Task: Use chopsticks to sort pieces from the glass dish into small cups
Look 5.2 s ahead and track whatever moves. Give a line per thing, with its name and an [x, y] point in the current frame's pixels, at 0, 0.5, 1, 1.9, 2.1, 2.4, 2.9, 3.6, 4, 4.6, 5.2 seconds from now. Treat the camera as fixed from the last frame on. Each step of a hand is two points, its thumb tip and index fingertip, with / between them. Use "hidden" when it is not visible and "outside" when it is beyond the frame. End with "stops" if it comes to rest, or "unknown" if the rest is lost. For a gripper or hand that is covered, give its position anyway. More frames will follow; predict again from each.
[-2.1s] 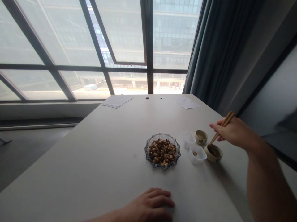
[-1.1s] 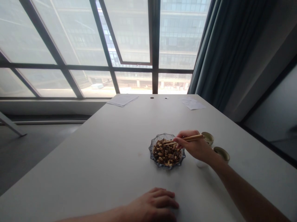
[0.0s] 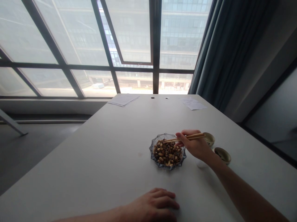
pair of wooden chopsticks: [184, 138] [206, 132] [233, 133] [186, 137] [188, 139] [186, 139] [187, 140] [186, 140] [183, 141] [186, 139] [209, 132]
right hand: [175, 133]/[178, 143] [191, 128]/[194, 137] [216, 129]/[220, 134] [175, 136]/[179, 143] [177, 137]/[183, 146] [174, 137]/[177, 144] [174, 138]/[179, 146] [174, 140]/[179, 146] [173, 140]/[178, 147] [174, 139]/[179, 146] [194, 128]/[196, 137]

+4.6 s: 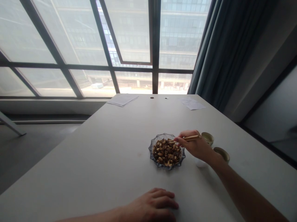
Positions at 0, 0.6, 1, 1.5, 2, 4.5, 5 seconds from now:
pair of wooden chopsticks: [185, 139] [207, 132] [240, 133] [234, 133] [210, 140] hidden [251, 181]
small dark seed: hidden [180, 136] [218, 150] hidden hidden hidden hidden
right hand: [173, 139]/[178, 146] [193, 128]/[195, 137] [222, 129]/[225, 134] [215, 128]/[223, 135] [202, 132]/[197, 135] unknown

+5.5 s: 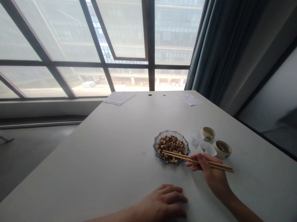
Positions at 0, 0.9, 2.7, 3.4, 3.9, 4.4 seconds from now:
pair of wooden chopsticks: [197, 161] [192, 163] [267, 172] [233, 171] [199, 166] [199, 167]
right hand: [197, 154]/[190, 158] [192, 158]/[186, 160] [275, 169]/[264, 169] [232, 163]/[223, 163] [195, 161]/[191, 168] [197, 159]/[190, 166]

